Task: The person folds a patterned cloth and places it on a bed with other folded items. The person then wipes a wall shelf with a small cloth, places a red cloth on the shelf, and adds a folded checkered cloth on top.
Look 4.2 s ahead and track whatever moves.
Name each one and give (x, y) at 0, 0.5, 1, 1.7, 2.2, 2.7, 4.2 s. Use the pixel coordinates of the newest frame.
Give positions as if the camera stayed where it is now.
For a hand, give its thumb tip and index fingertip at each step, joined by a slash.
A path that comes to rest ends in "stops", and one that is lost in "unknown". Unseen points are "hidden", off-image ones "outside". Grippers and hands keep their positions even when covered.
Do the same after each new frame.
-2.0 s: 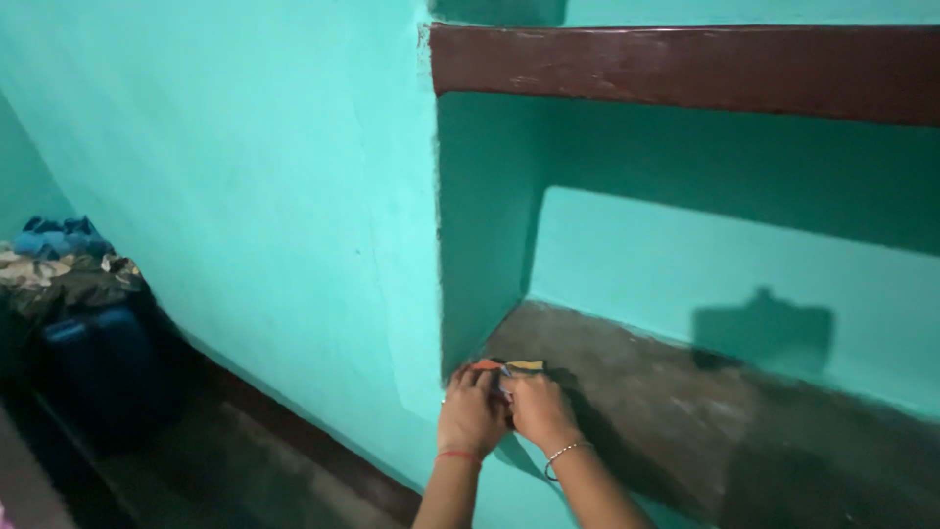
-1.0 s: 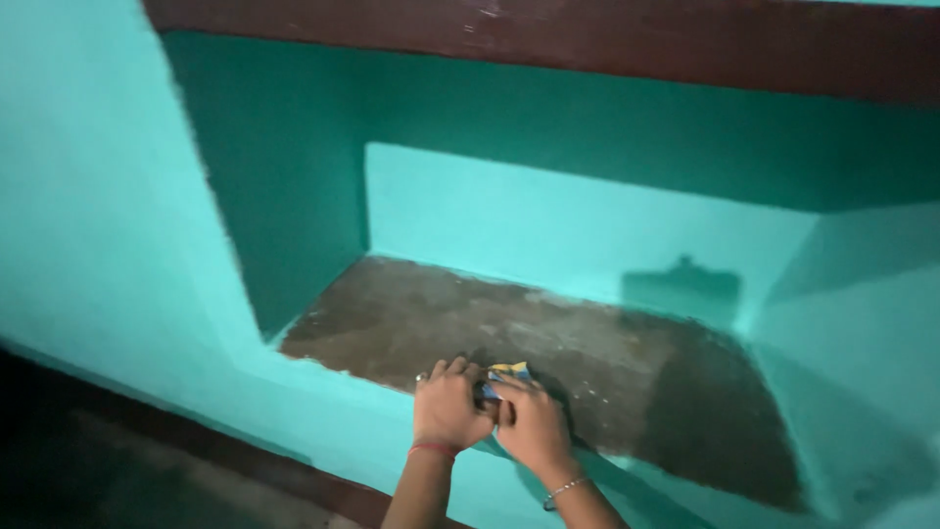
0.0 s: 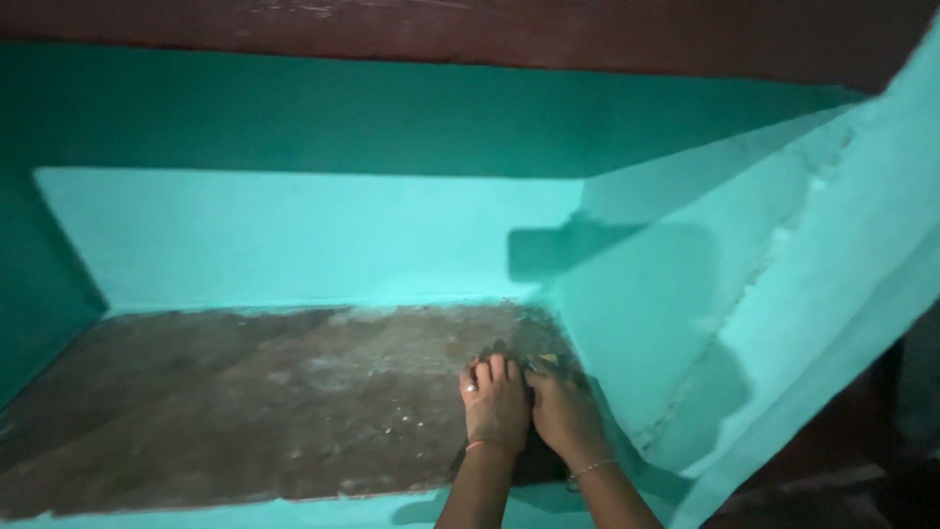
small orange, yellow and blue wiping cloth: (535, 367) (563, 399) (548, 450) (368, 504) outside hidden hidden
left hand: (523, 390)/(507, 371) (544, 435)/(540, 393) (535, 496)/(534, 440) outside/(349, 505) outside outside unknown
right hand: (541, 388)/(525, 373) (569, 429)/(549, 402) (561, 487)/(544, 469) outside outside unknown

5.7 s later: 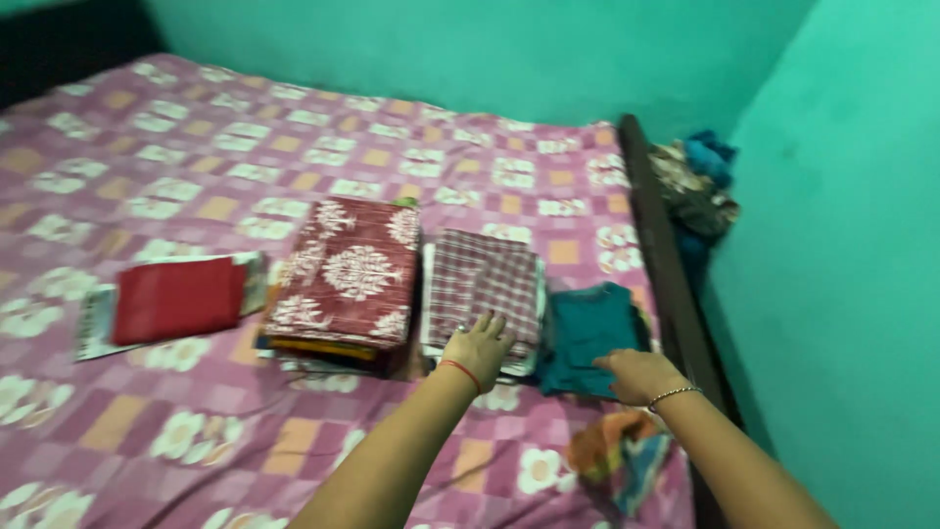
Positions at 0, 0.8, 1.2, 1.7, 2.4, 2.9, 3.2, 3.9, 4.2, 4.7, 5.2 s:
plain red cloth: (178, 300) (178, 300) (178, 300) (178, 300) (178, 284) (184, 288) (170, 276) (135, 203) (177, 255) (217, 284) (278, 347)
left hand: (492, 365)/(510, 337) (116, 257)/(110, 215) (93, 267)/(86, 236) (126, 290)/(128, 264) (145, 280)/(137, 264) (154, 278)/(147, 267) (143, 264)/(147, 262) (132, 146)/(136, 101) (221, 113)/(252, 88) (277, 194)/(286, 93) (336, 337)/(377, 361)
right hand: (614, 389)/(595, 363) (250, 220)/(241, 186) (256, 228)/(262, 212) (253, 289)/(248, 275) (212, 284)/(216, 265) (224, 294)/(231, 285) (205, 274)/(217, 256) (195, 171)/(219, 147) (239, 165)/(271, 140) (327, 163)/(332, 134) (308, 40)/outside

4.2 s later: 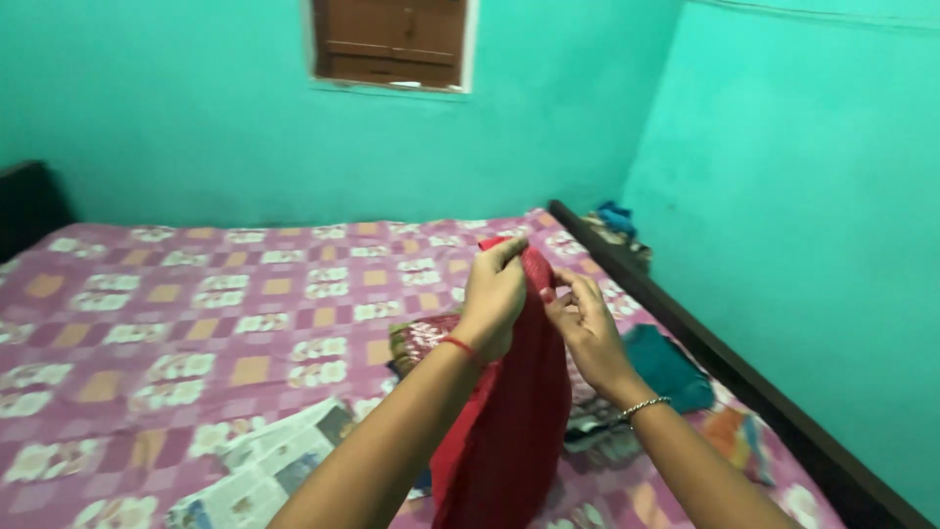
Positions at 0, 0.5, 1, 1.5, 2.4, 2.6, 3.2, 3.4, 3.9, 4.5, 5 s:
plain red cloth: (511, 404) (657, 413) (875, 445) outside outside outside hidden hidden hidden outside outside
left hand: (521, 259)/(528, 233) (668, 315)/(664, 232) (743, 428)/(773, 440) outside unknown
right hand: (545, 301)/(550, 274) (747, 278)/(724, 256) outside outside unknown

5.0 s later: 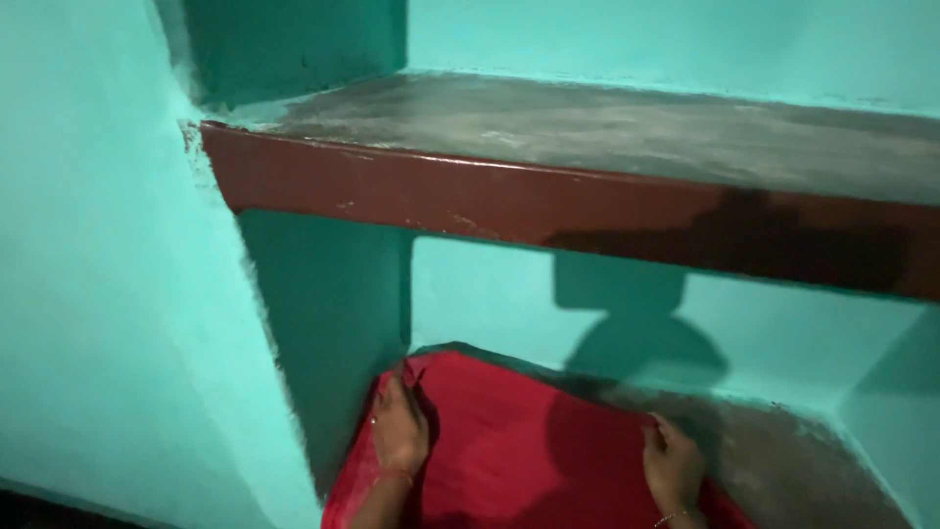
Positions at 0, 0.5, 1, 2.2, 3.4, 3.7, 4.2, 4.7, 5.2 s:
plain red cloth: (521, 448) (519, 444) (516, 442) (516, 429) (495, 475) (514, 482) (600, 461) (593, 435) (591, 422)
left hand: (408, 398)/(396, 367) (429, 400)/(411, 359) (431, 394)/(428, 369) (421, 383)/(405, 365) (630, 500)/(606, 463) (656, 525)/(605, 472) outside/(619, 472) (641, 429)/(634, 405) (660, 415)/(642, 387)
right hand: (648, 429)/(655, 416) (609, 435)/(633, 397) (597, 424)/(612, 396) (608, 401)/(615, 394) outside (755, 493)/(759, 500) (803, 397)/(801, 394) (784, 372)/(770, 349) (806, 351)/(814, 338)

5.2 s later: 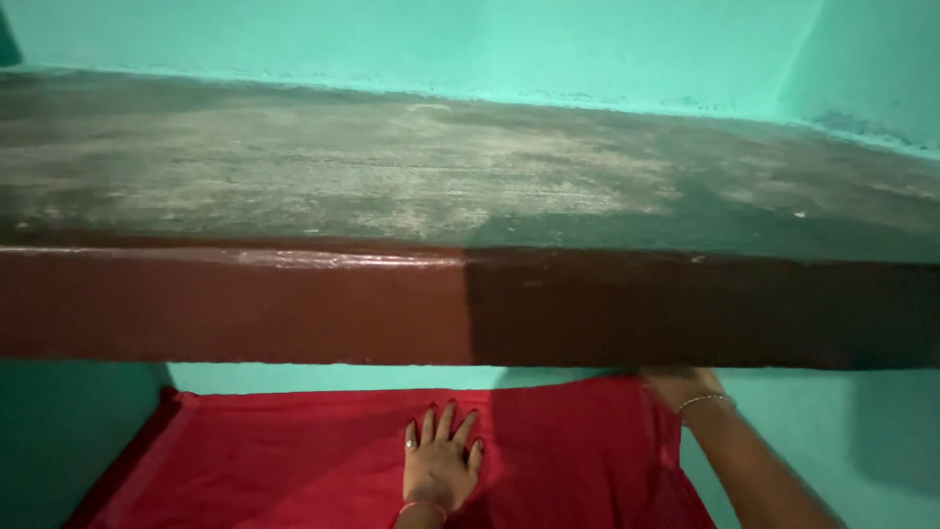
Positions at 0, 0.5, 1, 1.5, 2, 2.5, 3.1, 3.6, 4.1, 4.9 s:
plain red cloth: (404, 458) (425, 450) (448, 453) (447, 450) (404, 475) (416, 496) (472, 454) (479, 458) outside outside
left hand: (479, 442)/(469, 409) (516, 450)/(504, 411) (519, 444)/(500, 407) (529, 454)/(502, 408) outside/(664, 514) outside (713, 490)/(711, 447) (729, 482)/(707, 437) outside outside
right hand: (624, 357)/(635, 341) (674, 423)/(680, 414) (618, 420)/(651, 408) (691, 515)/(691, 480) outside outside outside/(731, 524) outside/(703, 515) outside/(651, 519) outside

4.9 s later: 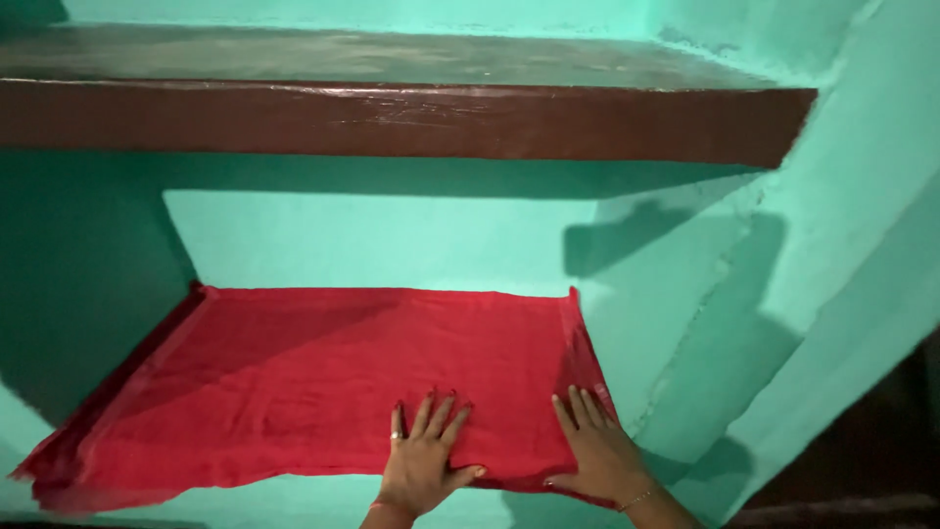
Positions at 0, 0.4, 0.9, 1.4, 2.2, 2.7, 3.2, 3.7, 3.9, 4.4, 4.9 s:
plain red cloth: (352, 385) (328, 368) (317, 380) (315, 368) (347, 375) (325, 377) (317, 376) (311, 377) (321, 381) (312, 390) (296, 397)
left hand: (484, 471)/(465, 403) (468, 448)/(467, 440) (445, 438)/(461, 422) (419, 454)/(433, 429) (239, 470)/(252, 437) (269, 460)/(276, 445) (253, 454)/(269, 437) (174, 472)/(180, 426) (131, 465)/(139, 434) (115, 457)/(132, 442) (82, 464)/(93, 434)
right hand: (549, 486)/(555, 394) (565, 451)/(568, 441) (557, 443)/(546, 416) (549, 471)/(533, 432) (370, 454)/(375, 423) (348, 448)/(355, 440) (374, 457)/(361, 441) (284, 473)/(292, 437) (231, 464)/(240, 430) (245, 450)/(245, 434) (217, 485)/(210, 463)

